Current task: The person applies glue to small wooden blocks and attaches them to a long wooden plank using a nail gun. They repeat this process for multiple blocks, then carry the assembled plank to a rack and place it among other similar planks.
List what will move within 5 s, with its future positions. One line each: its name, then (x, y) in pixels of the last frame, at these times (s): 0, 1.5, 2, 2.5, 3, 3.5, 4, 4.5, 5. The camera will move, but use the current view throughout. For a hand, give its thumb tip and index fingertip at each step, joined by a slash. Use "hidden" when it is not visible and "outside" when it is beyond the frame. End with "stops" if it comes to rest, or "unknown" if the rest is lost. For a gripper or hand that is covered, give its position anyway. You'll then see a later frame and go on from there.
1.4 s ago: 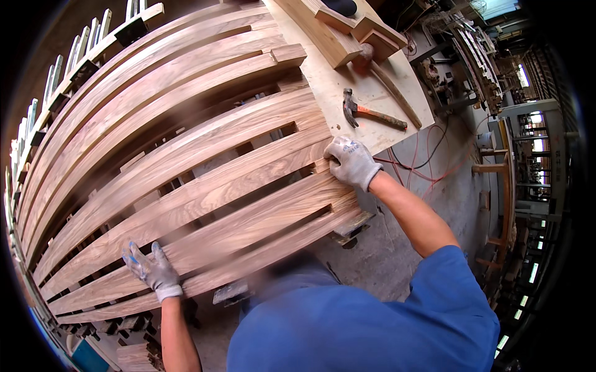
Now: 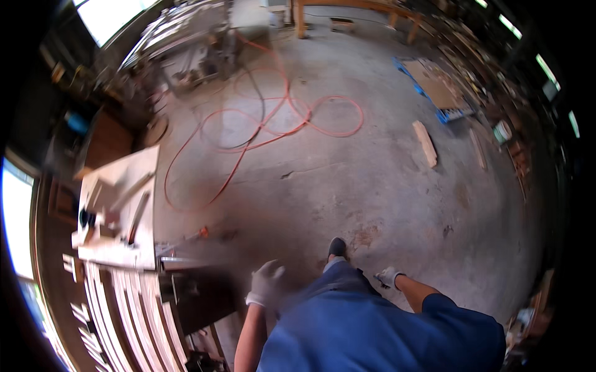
left hand: (282, 270)/(275, 262) (302, 138)/(298, 142) (318, 114)/(314, 120) (333, 72)/(332, 73) (333, 64)/(331, 66) (347, 51)/(345, 54) (352, 28)/(351, 30) (350, 31)/(350, 31) (361, 9)/(360, 10)
right hand: (375, 274)/(377, 282) (389, 170)/(393, 177) (381, 79)/(382, 85) (396, 104)/(396, 107) (394, 82)/(393, 85) (392, 46)/(393, 48) (393, 64)/(395, 70) (394, 39)/(394, 41) (386, 13)/(387, 14)

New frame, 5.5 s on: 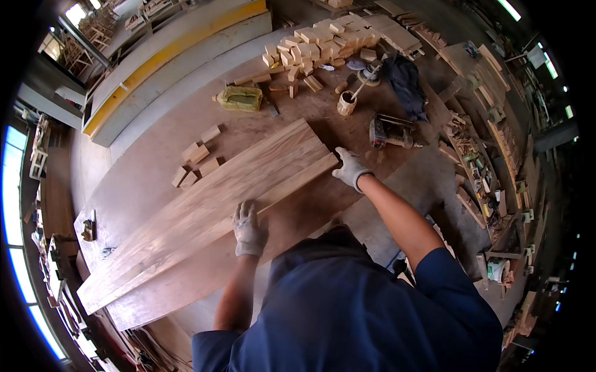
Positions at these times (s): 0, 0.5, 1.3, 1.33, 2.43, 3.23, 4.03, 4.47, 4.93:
long narrow wooden plank: (214, 232) (224, 255) (204, 268) (204, 269) (209, 225) (239, 198) stops
small wooden block: (209, 167) (209, 167) (209, 167) (209, 167) (209, 167) (215, 169) (333, 164) (352, 145) (348, 117)
left hand: (264, 219)/(254, 205) (269, 237)/(259, 228) (215, 250)/(223, 251) (215, 249)/(222, 249) (230, 215)/(243, 226) (215, 168)/(207, 167) (320, 164)/(331, 167) (354, 149)/(354, 148) (338, 117)/(348, 118)
right hand: (334, 172)/(338, 148) (341, 196)/(339, 180) (360, 196)/(358, 182) (360, 196)/(359, 182) (357, 187)/(354, 173) (363, 202)/(367, 185) (336, 182)/(342, 161) (351, 165)/(346, 154) (372, 117)/(369, 117)

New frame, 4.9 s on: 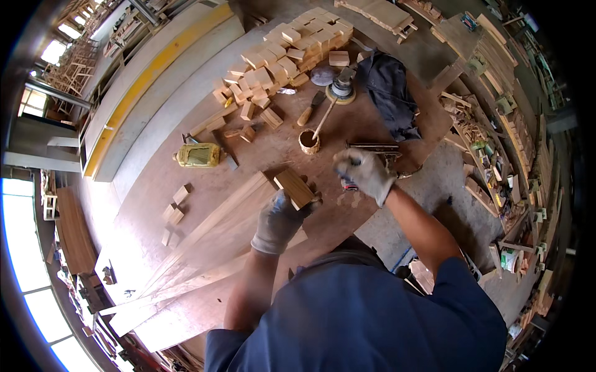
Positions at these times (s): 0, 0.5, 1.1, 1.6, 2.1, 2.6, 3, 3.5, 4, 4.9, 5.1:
small wooden block: (294, 188) (284, 184) (287, 174) (287, 171) (290, 166) (299, 165) (296, 166) (294, 164) (292, 166) (284, 168) (284, 166)
wooden glue stick: (325, 118) (322, 119) (327, 126) (340, 127) (345, 129) (340, 142) (339, 144) (333, 179) (335, 179) (331, 192) (333, 177)
left hand: (280, 193)/(300, 181) (282, 190)/(290, 180) (279, 178)/(289, 171) (274, 174)/(289, 169) (276, 168)/(294, 161) (283, 168)/(303, 162) (279, 170)/(298, 162) (277, 169)/(296, 161) (276, 170)/(295, 163) (274, 174)/(289, 164) (270, 171)/(286, 161)
right hand: (333, 169)/(333, 163) (315, 124)/(319, 124) (320, 126)/(324, 130) (343, 117)/(341, 123) (366, 115)/(358, 122) (356, 130)/(350, 133) (354, 137)/(347, 137) (345, 174)/(339, 172) (345, 173)/(339, 172) (342, 197)/(336, 195) (357, 178)/(349, 178)

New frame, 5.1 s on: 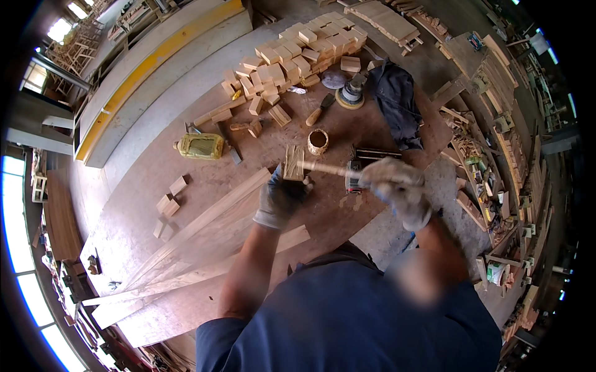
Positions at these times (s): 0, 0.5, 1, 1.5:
wooden glue stick: (359, 175) (337, 133) (358, 133) (354, 177)
left hand: (279, 166)/(296, 158) (274, 175)/(290, 167) (298, 185)/(296, 170) (277, 169)/(293, 161)
right hand: (376, 178)/(368, 178) (327, 133)/(327, 133) (366, 123)/(361, 127) (363, 170)/(355, 171)

